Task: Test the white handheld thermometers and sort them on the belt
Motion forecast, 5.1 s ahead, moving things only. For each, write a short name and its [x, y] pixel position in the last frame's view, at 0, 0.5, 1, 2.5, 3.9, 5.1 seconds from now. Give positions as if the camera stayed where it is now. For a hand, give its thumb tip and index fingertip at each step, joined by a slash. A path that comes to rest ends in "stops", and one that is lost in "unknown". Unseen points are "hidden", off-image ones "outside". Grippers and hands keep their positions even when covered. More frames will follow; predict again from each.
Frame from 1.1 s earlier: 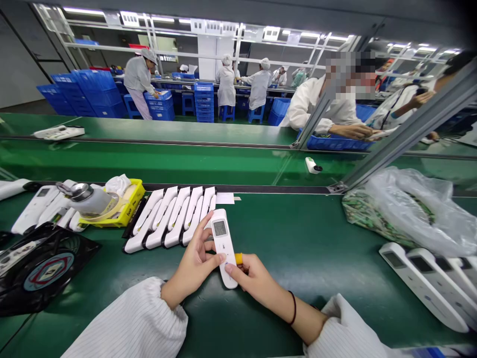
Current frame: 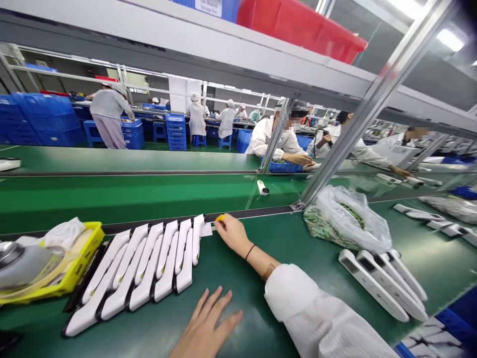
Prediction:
white handheld thermometer: [262, 188] [255, 185] [253, 209] hidden [222, 338] hidden
right hand: [217, 221]/[219, 226] [257, 189]/[261, 189] [251, 192]/[251, 198] [211, 313]/[206, 309] [210, 309]/[203, 306] [207, 319]/[209, 327]

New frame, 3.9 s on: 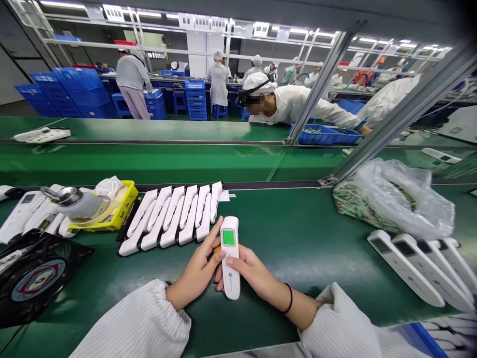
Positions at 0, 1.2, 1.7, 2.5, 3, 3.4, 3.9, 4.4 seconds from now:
white handheld thermometer: [215, 201] [215, 201] [215, 201] [215, 201] [215, 201] [208, 215] [214, 213] [212, 217]
white handheld thermometer: [230, 258] [218, 248] [217, 248] [217, 236] [229, 210] [216, 211] [228, 216] [231, 212]
left hand: [225, 247]/[219, 218] [223, 249]/[205, 210] [224, 250]/[207, 209] [219, 252]/[216, 225] [201, 232]/[202, 215] [202, 235]/[209, 219] [222, 249]/[227, 232] [223, 248]/[217, 224]
right hand: [224, 256]/[219, 255] [221, 263]/[224, 270] [221, 264]/[225, 273] [228, 246]/[225, 254] [230, 210]/[226, 203] [213, 201]/[216, 195] [211, 212]/[219, 198] [222, 216]/[230, 209]

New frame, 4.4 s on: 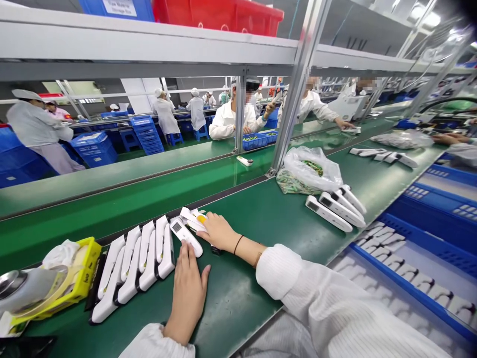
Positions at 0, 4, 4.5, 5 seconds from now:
white handheld thermometer: [244, 161] hidden hidden [251, 205]
right hand: [196, 234]/[202, 225] [391, 242]/[403, 245] [412, 259]/[422, 255] [309, 229]/[305, 208]

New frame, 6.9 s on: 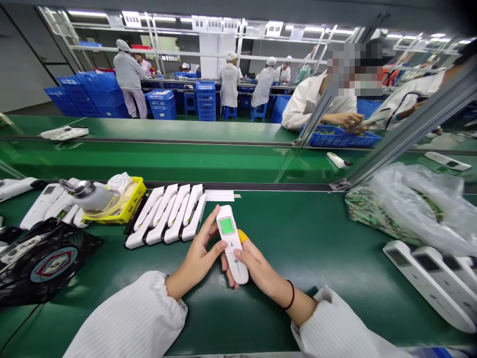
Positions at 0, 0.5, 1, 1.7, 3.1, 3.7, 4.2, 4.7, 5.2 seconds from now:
white handheld thermometer: [232, 245] [232, 246] [232, 245] [224, 235] [223, 233] [209, 204] stops
white handheld thermometer: [337, 160] [337, 160] [337, 160] [337, 160] [337, 160] [337, 160] [337, 160] [258, 149] [255, 181]
left hand: [226, 239]/[218, 208] [226, 240]/[218, 207] [226, 237]/[217, 207] [226, 240]/[207, 201] [227, 236]/[206, 202] [219, 234]/[214, 211] [223, 248]/[231, 222] unknown
right hand: [231, 247]/[226, 257] [230, 248]/[226, 267] [228, 247]/[225, 252] [226, 253]/[226, 259] [224, 247]/[224, 252] [213, 208]/[220, 220] [248, 170]/[245, 170] [267, 158]/[270, 160] [263, 179]/[261, 181]

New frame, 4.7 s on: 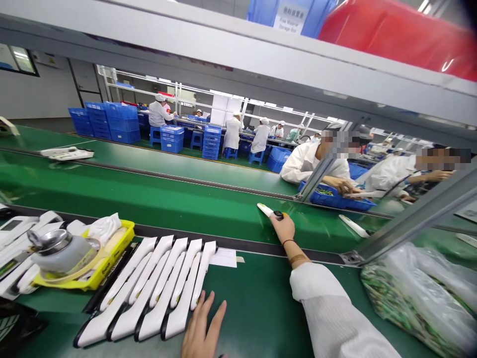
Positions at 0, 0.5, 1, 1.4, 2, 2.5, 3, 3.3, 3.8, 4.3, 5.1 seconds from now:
white handheld thermometer: [269, 212] [305, 326] outside outside outside outside outside outside outside outside [233, 353]
right hand: [272, 215]/[275, 216] [278, 256]/[273, 252] [260, 318]/[255, 321] [259, 323]/[251, 331] outside outside outside outside outside outside [252, 316]/[250, 308]

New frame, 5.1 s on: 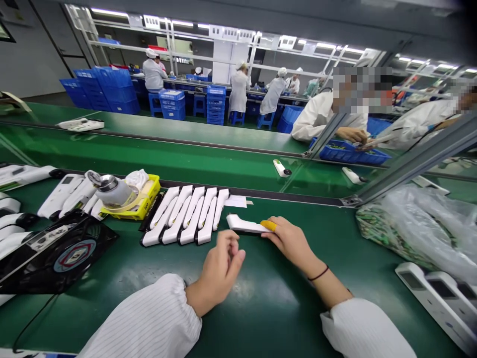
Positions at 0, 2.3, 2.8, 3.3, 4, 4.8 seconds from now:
white handheld thermometer: [248, 226] hidden hidden [232, 255] [240, 256] [238, 246]
white handheld thermometer: [281, 168] [311, 165] [265, 245] [251, 258] [287, 241] [284, 241]
right hand: [260, 232]/[258, 230] [311, 164]/[317, 163] [256, 252]/[257, 240] [248, 244]/[238, 235] [274, 224]/[269, 232] [260, 246]/[255, 242]

